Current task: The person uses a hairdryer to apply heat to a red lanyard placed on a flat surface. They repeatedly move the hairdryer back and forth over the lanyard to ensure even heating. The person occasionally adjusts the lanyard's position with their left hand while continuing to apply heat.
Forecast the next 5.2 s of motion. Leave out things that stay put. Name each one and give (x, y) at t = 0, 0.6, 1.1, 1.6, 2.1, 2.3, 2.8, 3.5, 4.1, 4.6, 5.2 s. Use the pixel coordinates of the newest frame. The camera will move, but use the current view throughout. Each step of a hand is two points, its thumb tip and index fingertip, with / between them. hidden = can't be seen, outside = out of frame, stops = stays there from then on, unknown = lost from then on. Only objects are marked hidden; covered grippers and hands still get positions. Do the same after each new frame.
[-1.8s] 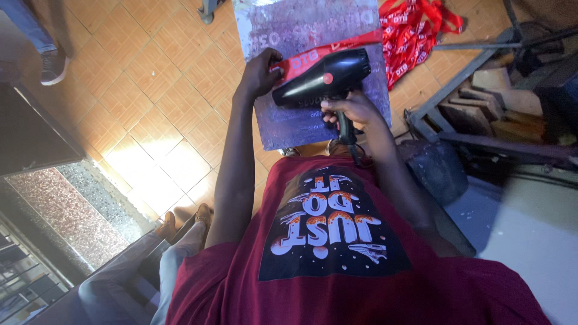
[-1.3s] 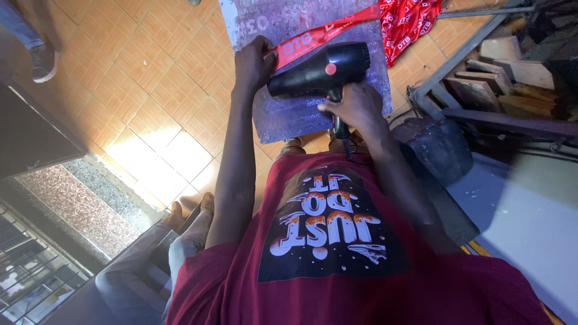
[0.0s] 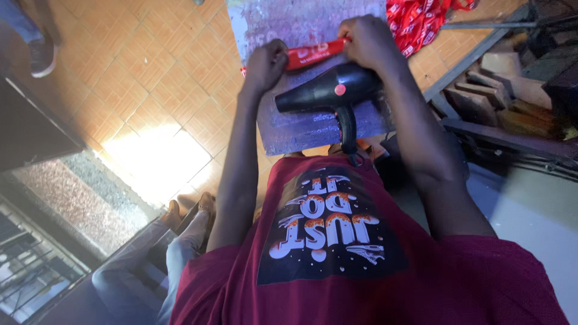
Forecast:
black hairdryer: (336, 90) (336, 90) (336, 90) (336, 90) (336, 90) (336, 90) (336, 90) (336, 90) (336, 90) (335, 87) (349, 68)
red lanyard with white DTB print: (316, 52) (321, 49) (326, 54) (323, 53) (320, 46) (321, 47) (321, 44) (321, 55) (322, 52) (324, 51) (302, 50)
left hand: (284, 58)/(285, 55) (262, 57)/(260, 60) (262, 57)/(254, 64) (253, 56)/(251, 60) (251, 56)/(250, 61) (254, 53)/(251, 59) (253, 56)/(250, 64) (250, 59)/(245, 68) (252, 58)/(248, 66) (255, 57)/(250, 64) (256, 57)/(250, 63)
right hand: (349, 44)/(340, 39) (382, 34)/(374, 34) (387, 41)/(385, 41) (389, 38)/(382, 37) (392, 27)/(389, 30) (387, 28)/(384, 25) (399, 33)/(390, 33) (385, 33)/(382, 31) (345, 113)/(360, 119) (328, 114)/(347, 111) (334, 94)/(345, 70)

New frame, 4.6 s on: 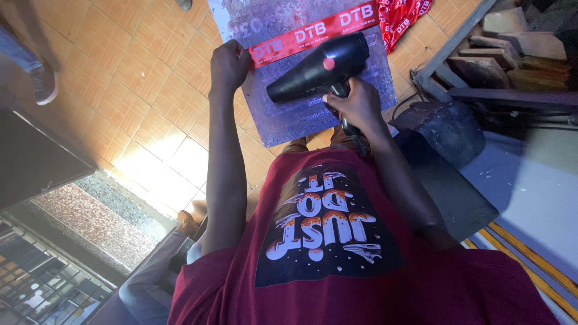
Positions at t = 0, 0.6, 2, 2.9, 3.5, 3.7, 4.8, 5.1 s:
black hairdryer: (327, 68) (338, 44) (274, 40) (267, 39) (271, 40) (266, 43) (276, 39) (298, 33)
red lanyard with white DTB print: (312, 34) (290, 37) (318, 30) (321, 28) (320, 27) (317, 27) (300, 36) (281, 45)
left hand: (243, 52)/(240, 59) (244, 51)/(240, 59) (243, 54)/(241, 56) (242, 54)/(241, 57) (242, 48)/(240, 57) (240, 52)/(239, 54) (239, 51)/(238, 54) (257, 50)/(251, 46)
right hand: (324, 98)/(344, 93) (327, 75)/(335, 49) (285, 71)/(298, 52) (283, 70)/(297, 69) (286, 72)/(295, 67) (286, 72)/(294, 74) (298, 66)/(308, 60) (308, 65)/(322, 57)

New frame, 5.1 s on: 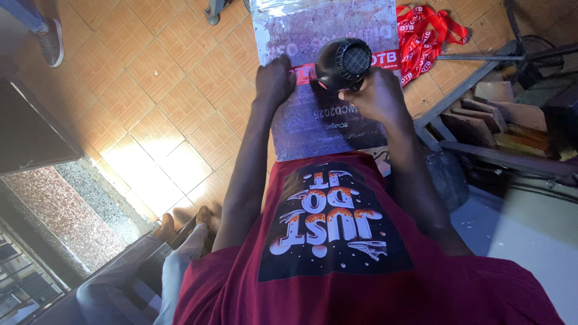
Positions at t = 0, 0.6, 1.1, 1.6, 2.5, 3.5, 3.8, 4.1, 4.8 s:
black hairdryer: (343, 65) (350, 63) (327, 69) (338, 71) (344, 61) (344, 72) (340, 68) (360, 61) (367, 62)
red lanyard with white DTB print: (313, 73) (318, 78) (352, 70) (308, 81) (315, 80) (314, 80) (308, 81) (322, 78) (322, 79)
left hand: (291, 73)/(286, 69) (274, 85)/(271, 80) (286, 82)/(282, 77) (292, 94)/(284, 76) (291, 98)/(284, 77) (292, 86)/(285, 75) (302, 82)/(297, 73) (274, 85)/(271, 80) (296, 84)/(288, 76)
right hand: (340, 94)/(353, 90) (351, 93)/(362, 88) (332, 94)/(342, 91) (344, 98)/(353, 95) (346, 91)/(357, 84) (351, 100)/(361, 94) (343, 96)/(356, 91) (360, 91)/(372, 85) (362, 97)/(368, 88)

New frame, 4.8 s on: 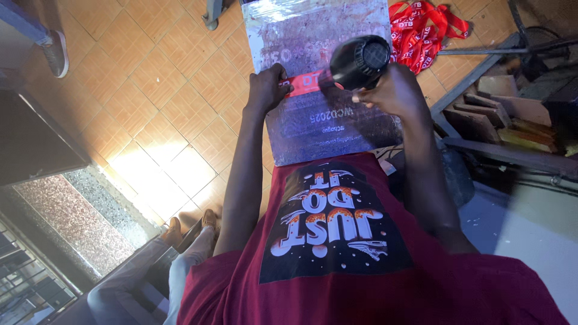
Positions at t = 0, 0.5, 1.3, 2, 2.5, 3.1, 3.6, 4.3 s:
black hairdryer: (359, 64) (331, 68) (357, 67) (353, 69) (353, 62) (355, 60) (355, 64) (338, 61)
red lanyard with white DTB print: (316, 81) (300, 83) (320, 78) (314, 79) (317, 79) (318, 78) (315, 81) (308, 82)
left hand: (291, 88)/(282, 80) (289, 86)/(282, 78) (289, 85)/(284, 77) (286, 77)/(283, 77) (292, 90)/(283, 78) (292, 90)/(283, 77) (305, 82)/(300, 75) (294, 86)/(283, 78)
right hand: (355, 99)/(360, 90) (332, 96)/(346, 82) (358, 96)/(368, 91) (349, 100)/(358, 98) (347, 87)/(363, 88) (353, 90)/(362, 91) (354, 94)/(364, 92) (339, 89)/(352, 82)

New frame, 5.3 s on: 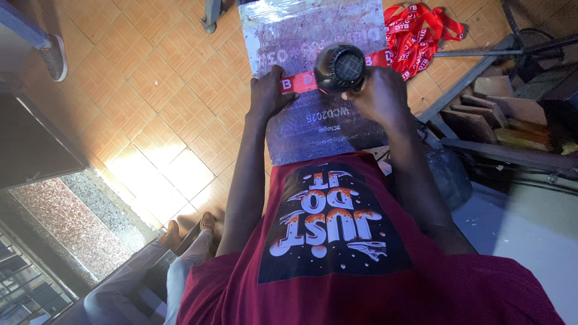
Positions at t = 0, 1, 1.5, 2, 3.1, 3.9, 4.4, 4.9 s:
black hairdryer: (340, 70) (326, 75) (346, 61) (336, 61) (350, 64) (327, 72) (343, 73) (333, 65)
left hand: (297, 98)/(283, 78) (295, 98)/(282, 78) (298, 95)/(287, 75) (293, 90)/(284, 81) (287, 83)/(284, 73) stops
right hand: (348, 94)/(360, 90) (335, 100)/(347, 95) (344, 89)/(356, 83) (337, 89)/(350, 80) (353, 90)/(364, 87) (333, 95)/(345, 91) (349, 99)/(360, 94) (338, 91)/(349, 86)

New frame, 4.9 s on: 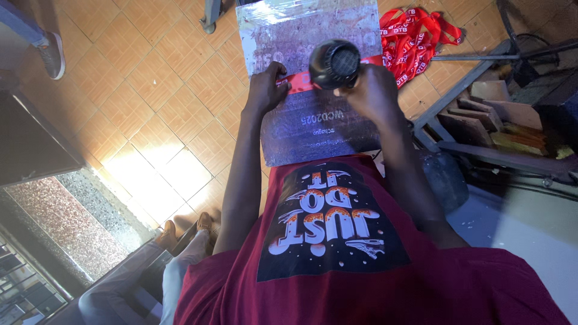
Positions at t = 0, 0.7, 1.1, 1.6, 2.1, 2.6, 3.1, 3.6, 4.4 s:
black hairdryer: (334, 66) (346, 69) (359, 67) (348, 63) (333, 73) (346, 74) (315, 70) (325, 69) (333, 70)
red lanyard with white DTB print: (305, 81) (316, 80) (319, 78) (317, 79) (302, 80) (315, 78) (289, 82) (297, 81) (303, 80)
left hand: (289, 86)/(283, 73) (306, 83)/(303, 71) (275, 91)/(271, 80) (293, 88)/(291, 79) (288, 93)/(281, 76) stops
right hand: (338, 92)/(349, 87) (350, 93)/(363, 89) (358, 92)/(370, 87) (348, 90)/(360, 80) (341, 95)/(351, 91) (353, 99)/(363, 96) (323, 95)/(338, 89) (331, 94)/(342, 87) (337, 95)/(349, 87)

